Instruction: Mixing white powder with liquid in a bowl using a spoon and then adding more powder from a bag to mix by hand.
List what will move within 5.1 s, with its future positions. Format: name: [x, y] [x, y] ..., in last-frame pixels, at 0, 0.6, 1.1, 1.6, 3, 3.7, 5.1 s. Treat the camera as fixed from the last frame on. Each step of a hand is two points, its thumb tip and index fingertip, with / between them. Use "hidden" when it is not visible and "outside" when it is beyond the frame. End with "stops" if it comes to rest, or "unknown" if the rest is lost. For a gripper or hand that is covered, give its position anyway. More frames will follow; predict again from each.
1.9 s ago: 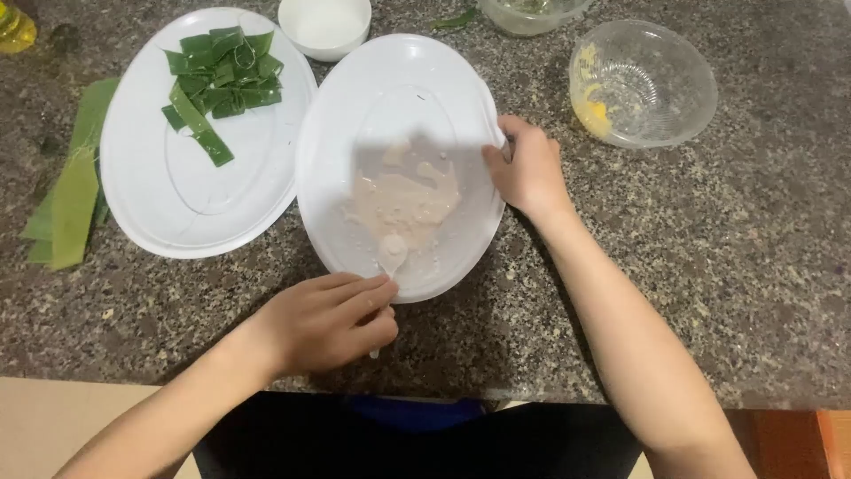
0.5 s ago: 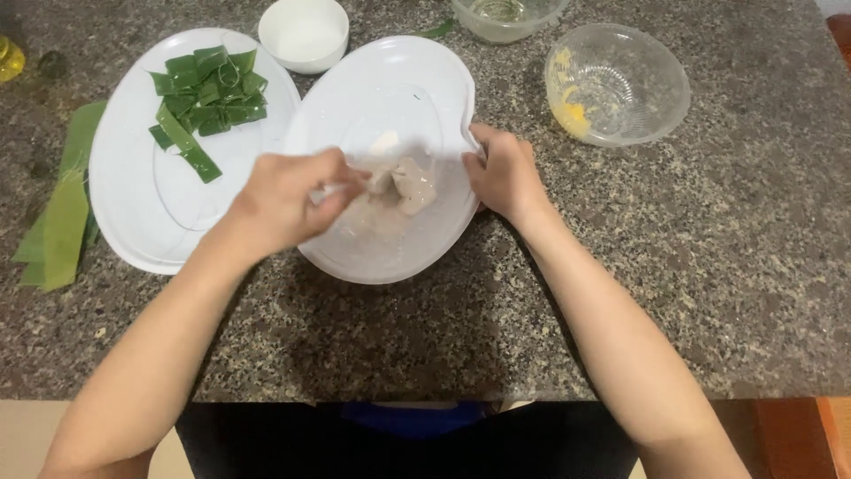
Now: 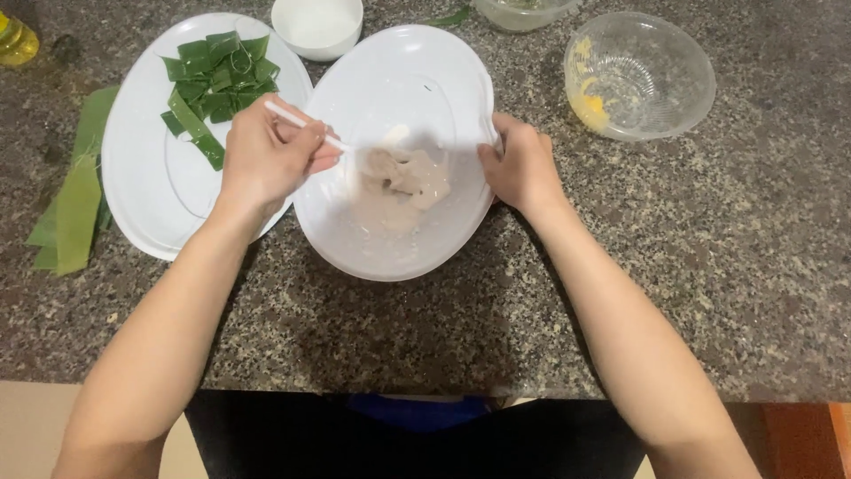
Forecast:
white plastic spoon: [332, 141] [312, 144] [302, 130] [298, 116] [328, 139] [334, 142] [339, 145]
left hand: [318, 127]/[312, 126] [305, 128]/[298, 123] [279, 109]/[268, 101] [282, 107]/[271, 99] [321, 133]/[320, 127] [324, 140]/[322, 133] [329, 146]/[329, 137]

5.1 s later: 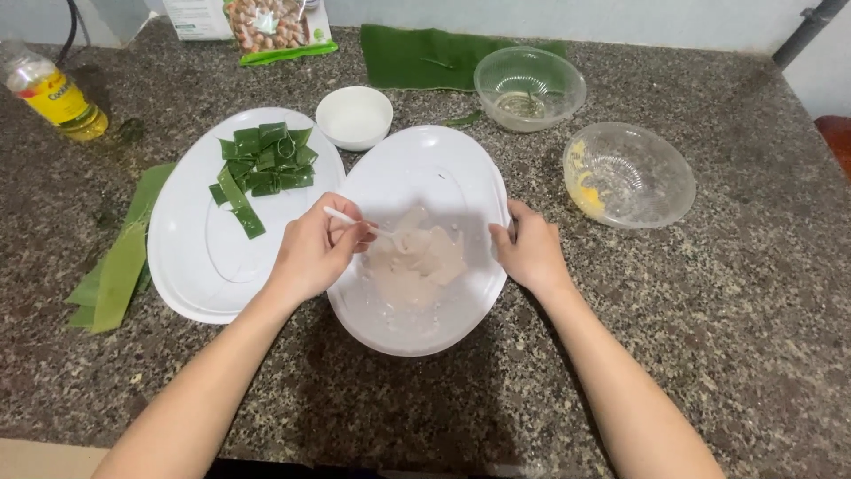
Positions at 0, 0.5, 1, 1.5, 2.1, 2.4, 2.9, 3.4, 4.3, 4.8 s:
white plastic spoon: [370, 228] [370, 229] [382, 244] [416, 266] [375, 214] [393, 220] [409, 235] [420, 274] [354, 224] [352, 226]
left hand: [361, 228]/[362, 221] [365, 229]/[363, 221] [379, 245]/[380, 244] [387, 279]/[391, 295] [370, 210]/[371, 204] [385, 216]/[391, 212] [399, 223]/[403, 221] [425, 306]/[442, 322] [345, 214]/[347, 194] [345, 217]/[347, 199]

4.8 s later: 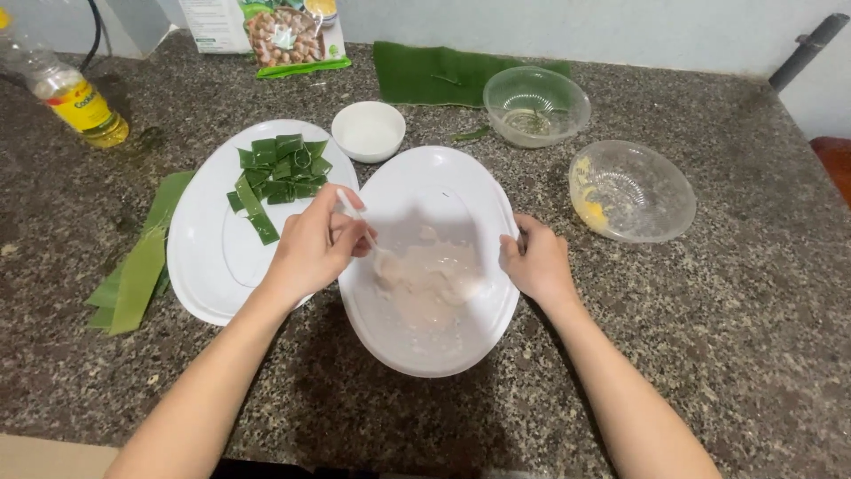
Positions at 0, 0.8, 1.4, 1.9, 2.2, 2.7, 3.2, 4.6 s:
white plastic spoon: [367, 237] [404, 266] [412, 263] [412, 266] [399, 250] [397, 251] [399, 255] [395, 278]
left hand: [361, 228]/[363, 210] [404, 256]/[406, 241] [410, 251]/[405, 233] [422, 255]/[414, 255] [401, 242]/[393, 249] [396, 244]/[386, 255] [398, 252]/[385, 267] [396, 282]/[382, 298]
right hand: [503, 239]/[504, 222] [502, 240]/[503, 223] [501, 237]/[502, 222] [505, 234]/[504, 219] [511, 230]/[514, 212] [514, 228]/[513, 206] [510, 231]/[507, 213] [508, 233]/[506, 214]

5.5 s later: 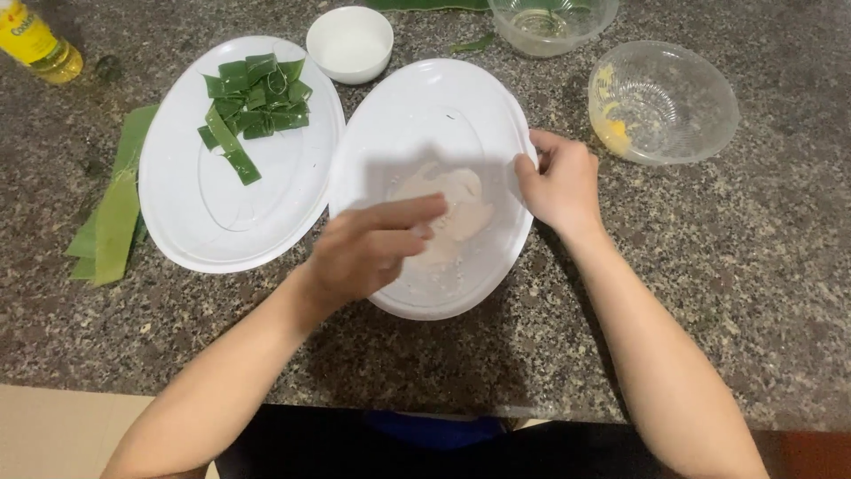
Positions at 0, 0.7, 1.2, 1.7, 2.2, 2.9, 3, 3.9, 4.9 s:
white plastic spoon: [432, 221] [477, 235] [454, 245] [374, 164] [377, 158] [408, 172] [414, 173] [431, 199] [386, 205]
left hand: [418, 240]/[427, 252] [469, 276]/[446, 280] [433, 280]/[419, 282] [366, 159]/[362, 150] [367, 148]/[362, 135] [402, 165]/[400, 152] [407, 167]/[405, 156] [420, 192]/[416, 189] [360, 204]/[361, 218]
right hand: [524, 160]/[520, 138] [524, 164]/[521, 143] [526, 165]/[522, 142] [519, 166]/[515, 144] [517, 166]/[517, 145] [519, 165]/[512, 147] [516, 165]/[511, 147] [513, 165]/[509, 144] [514, 164]/[497, 145]

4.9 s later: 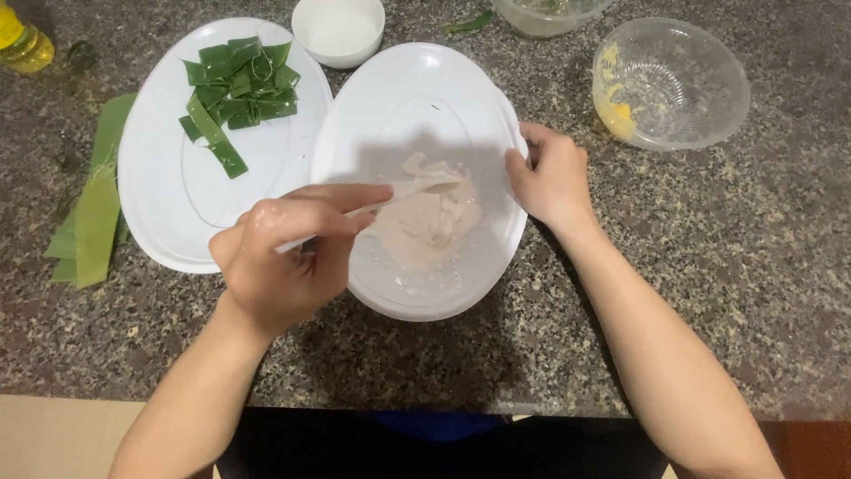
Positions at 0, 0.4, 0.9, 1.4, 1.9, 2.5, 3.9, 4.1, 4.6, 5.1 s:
white plastic spoon: [379, 205] [363, 211] [341, 135] [401, 154] [414, 165] [398, 152] [285, 186] [280, 194] [283, 197] [323, 209]
left hand: [350, 203]/[352, 220] [335, 215]/[324, 233] [329, 127]/[322, 123] [389, 141]/[384, 132] [401, 151]/[402, 144] [385, 140]/[376, 127] [238, 180]/[245, 219] [241, 184]/[235, 231] [250, 210]/[229, 234] [284, 195]/[293, 233]

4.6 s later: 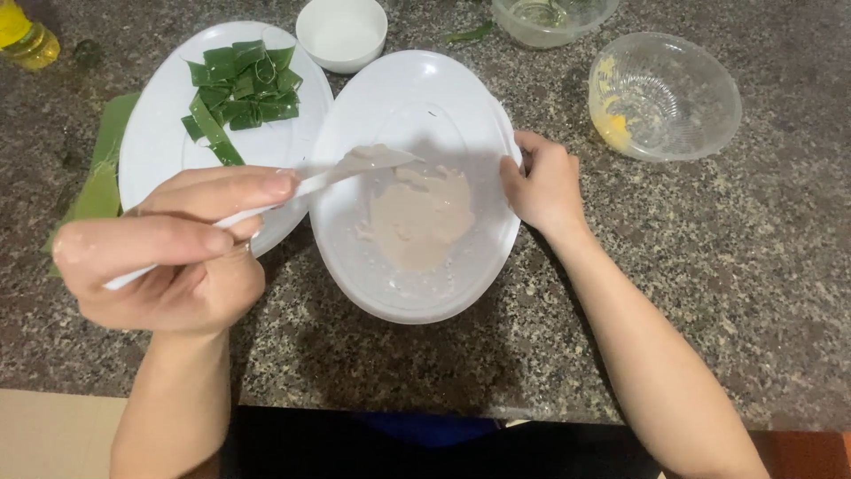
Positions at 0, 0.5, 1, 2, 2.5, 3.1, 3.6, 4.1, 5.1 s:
white plastic spoon: [286, 196] [324, 209] [345, 200] [364, 201] [336, 158] [368, 198] [390, 208] [382, 173] [375, 162]
left hand: [253, 208]/[232, 230] [287, 194]/[295, 232] [317, 187]/[326, 211] [343, 194]/[354, 216] [323, 146]/[323, 130] [368, 191]/[369, 166] [393, 197]/[384, 171] [371, 155]/[356, 135] [357, 166]/[336, 188]
right hand: [509, 159]/[491, 145] [507, 159]/[489, 143] [511, 160]/[490, 148] [512, 160]/[491, 146] [516, 165]/[496, 147] [513, 162]/[514, 140] stops

